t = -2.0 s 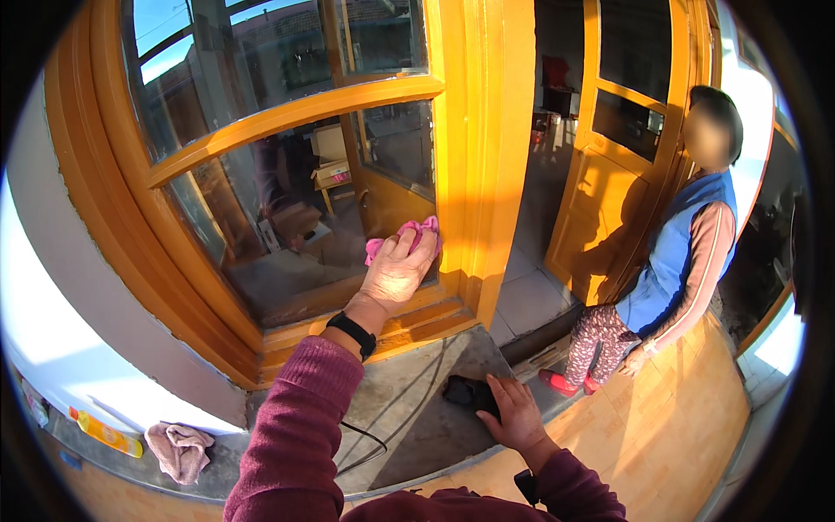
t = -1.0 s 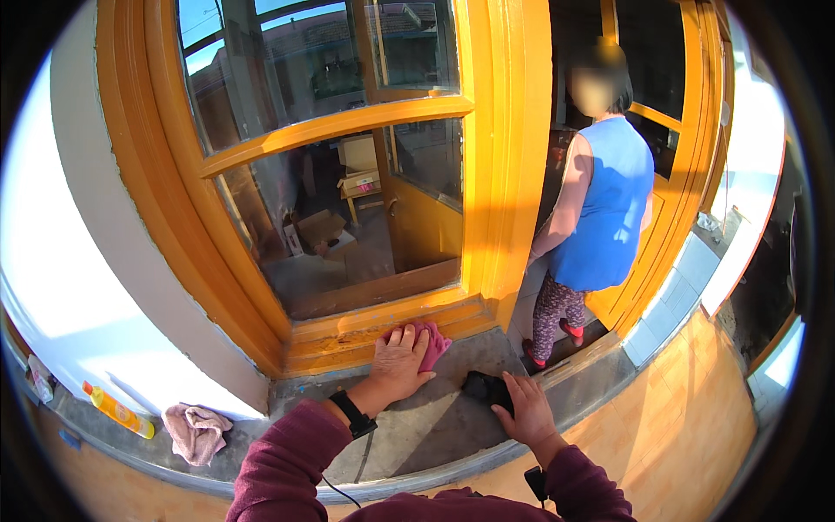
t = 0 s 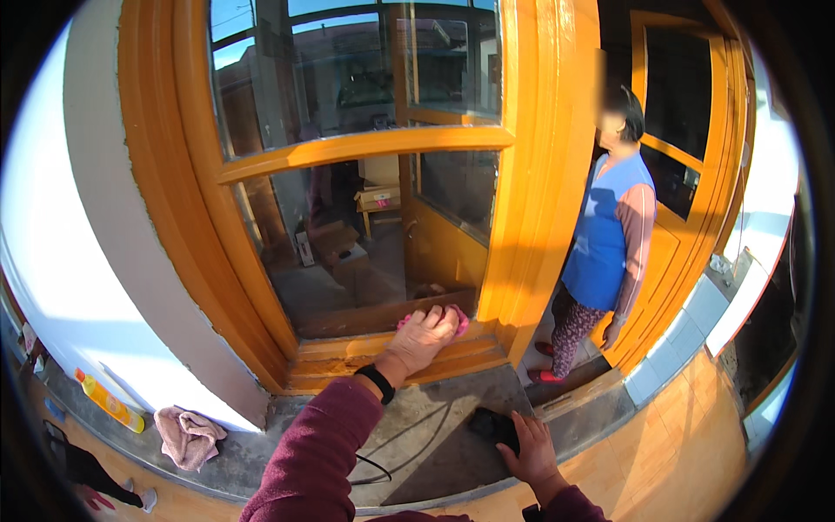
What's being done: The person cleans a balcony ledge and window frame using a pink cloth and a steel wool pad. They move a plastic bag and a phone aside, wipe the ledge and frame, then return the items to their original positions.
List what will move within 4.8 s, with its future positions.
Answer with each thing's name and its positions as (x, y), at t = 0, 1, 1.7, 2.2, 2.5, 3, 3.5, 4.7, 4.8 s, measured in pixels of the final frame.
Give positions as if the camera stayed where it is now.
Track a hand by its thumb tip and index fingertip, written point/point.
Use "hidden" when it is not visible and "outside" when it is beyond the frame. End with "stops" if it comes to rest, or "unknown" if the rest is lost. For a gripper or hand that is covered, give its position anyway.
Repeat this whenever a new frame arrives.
bright pink cloth: (444, 320) (298, 191) (433, 220) (303, 275) (333, 332) (411, 330) (415, 326) (447, 344) (476, 341)
left hand: (442, 334)/(453, 319) (324, 207)/(288, 179) (429, 240)/(439, 208) (306, 306)/(301, 272) (335, 353)/(335, 328) (433, 340)/(434, 326) (440, 338)/(446, 324) (451, 361)/(452, 350) (488, 360)/(490, 347)

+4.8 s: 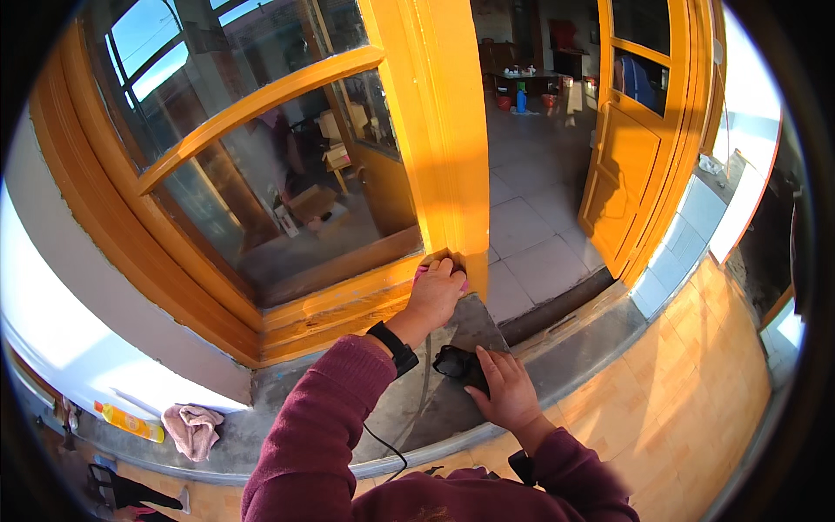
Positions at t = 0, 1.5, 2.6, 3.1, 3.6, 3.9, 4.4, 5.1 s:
bright pink cloth: (438, 275) (284, 366) (269, 418) (271, 423) (272, 426) (268, 440) (269, 439) (475, 347)
black phone: (461, 367) (461, 367) (468, 359) (330, 376) (281, 375) (274, 378) stops
left hand: (456, 293)/(455, 279) (305, 373)/(292, 361) (284, 427)/(278, 424) (284, 430)/(265, 422) (283, 430)/(263, 424) (255, 434)/(244, 418) (239, 438)/(239, 427) (266, 435)/(251, 422)
right hand: (470, 389)/(480, 347) (476, 384)/(482, 344) (485, 374)/(486, 336) (353, 385)/(339, 350) (302, 382)/(287, 352) (269, 439)/(256, 410) (286, 458)/(272, 443) (468, 375)/(465, 345)

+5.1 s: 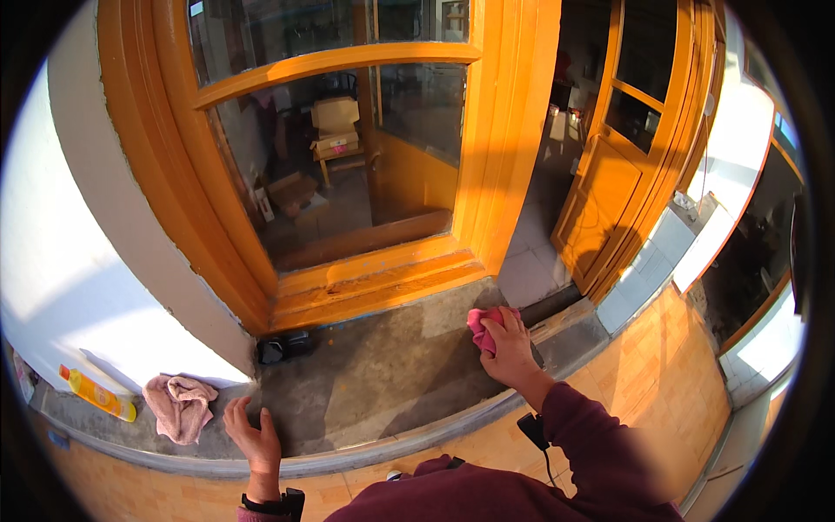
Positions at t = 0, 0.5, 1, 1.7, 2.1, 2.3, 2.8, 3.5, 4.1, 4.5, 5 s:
bright pink cloth: (487, 326) (399, 329) (508, 325) (450, 376) (414, 326) (355, 347) (426, 276) (504, 380) (437, 403) (295, 437) (215, 452)
left hand: (262, 415)/(247, 400) (267, 417)/(248, 399) (267, 417)/(247, 399) (272, 419)/(251, 400) (280, 417)/(257, 398) (280, 417)/(256, 398) (278, 417)/(254, 398) (271, 418)/(254, 404) (279, 411)/(260, 400) (280, 481)/(266, 470) (262, 514)/(249, 505)
right hand: (479, 353)/(478, 324) (410, 346)/(401, 319) (515, 342)/(514, 318) (466, 403)/(457, 382) (420, 348)/(412, 327) (362, 356)/(348, 341) (444, 291)/(426, 276) (524, 405)/(504, 367) (450, 423)/(425, 395) (314, 452)/(278, 430) (230, 459)/(199, 439)

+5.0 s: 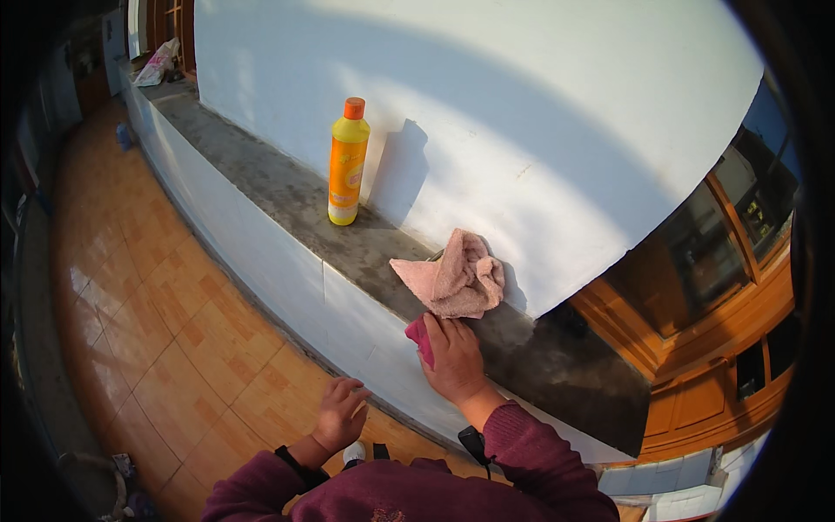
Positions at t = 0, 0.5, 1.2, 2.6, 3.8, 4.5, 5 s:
bright pink cloth: (423, 335) (416, 338) (545, 410) (553, 416) (344, 251) (534, 356) (527, 359)
pale pink towel: (455, 277) (462, 277) (474, 313) (620, 357) stops
yellow bottle with orange cap: (347, 163) (347, 163) (347, 163) (347, 163) (348, 147) (411, 203) (563, 284)
left hand: (363, 408)/(368, 394) (423, 296)/(412, 259) (459, 304)/(446, 277) (555, 409)/(573, 395) (357, 201)/(335, 160) (411, 231)/(403, 203) (530, 311)/(526, 279)
right hand: (422, 351)/(428, 314) (421, 345)/(424, 320) (537, 429)/(549, 410) (538, 432)/(563, 409) (340, 271)/(352, 237) (525, 367)/(545, 346) (517, 375)/(541, 351)

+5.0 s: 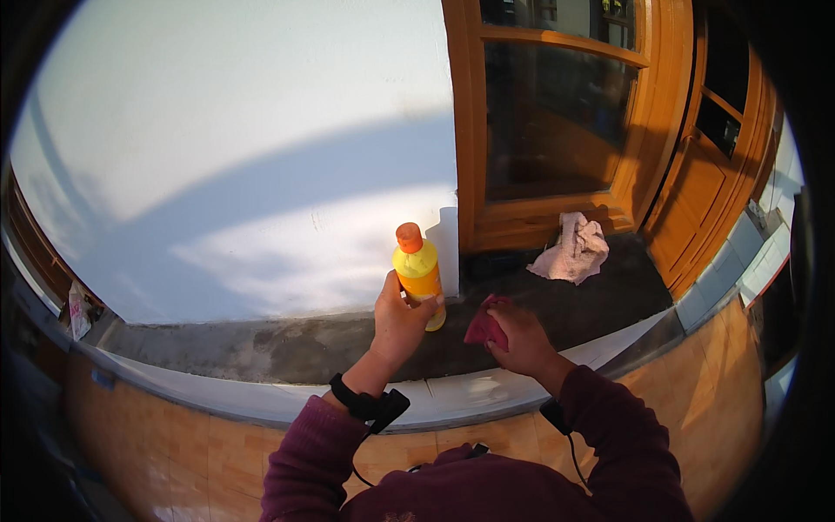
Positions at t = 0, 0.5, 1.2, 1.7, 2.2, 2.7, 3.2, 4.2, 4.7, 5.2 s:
bright pink cloth: (485, 325) (487, 344) (368, 359) (245, 353) (241, 360) (245, 361) (224, 360) (274, 369) (269, 368) (261, 349)
yellow bottle with orange cap: (419, 275) (425, 268) (371, 302) stops
left hand: (440, 298)/(416, 275) (454, 310)/(409, 269) (307, 477)/(306, 472) (300, 474)/(298, 470) (304, 480)/(304, 477) (301, 492)/(299, 489) (302, 491)/(300, 488) (233, 381)/(221, 371) (235, 382)/(224, 373) (259, 456)/(257, 449)
right hand: (489, 343)/(491, 310) (493, 365)/(486, 327) (369, 369)/(356, 334) (246, 359)/(231, 334) (258, 369)/(223, 345) (263, 363)/(225, 348) (242, 358)/(208, 345) (295, 382)/(263, 350) (280, 387)/(262, 345) (261, 359)/(255, 323)

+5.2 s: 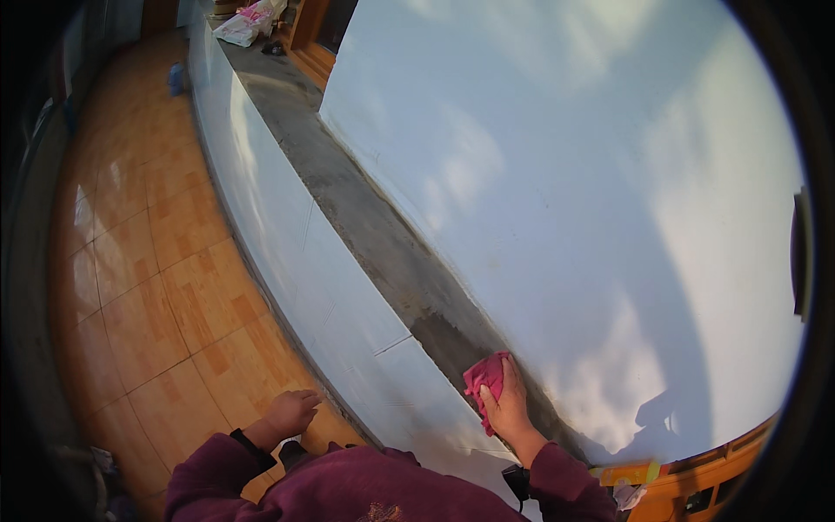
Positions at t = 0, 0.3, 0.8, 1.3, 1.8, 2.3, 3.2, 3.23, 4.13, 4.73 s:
bright pink cloth: (485, 381) (448, 323) (358, 218) (344, 234) (457, 374) (551, 442) (500, 361) (498, 357) (487, 361) (407, 274)
left hand: (314, 413)/(319, 403) (264, 440)/(263, 433) (249, 437)/(247, 431) (250, 437)/(248, 430) (249, 441)/(246, 434) (235, 457)/(231, 455) (194, 414)/(192, 412) (191, 411)/(189, 409) (221, 145)/(224, 135) (265, 90)/(266, 77)
right hand: (479, 390)/(505, 357) (442, 328)/(467, 299) (349, 215)/(371, 189) (339, 257)/(352, 222) (450, 400)/(466, 365) (538, 455)/(562, 437) (490, 366)/(511, 353) (488, 363)/(510, 350) (473, 366)/(499, 356) (393, 272)/(420, 277)

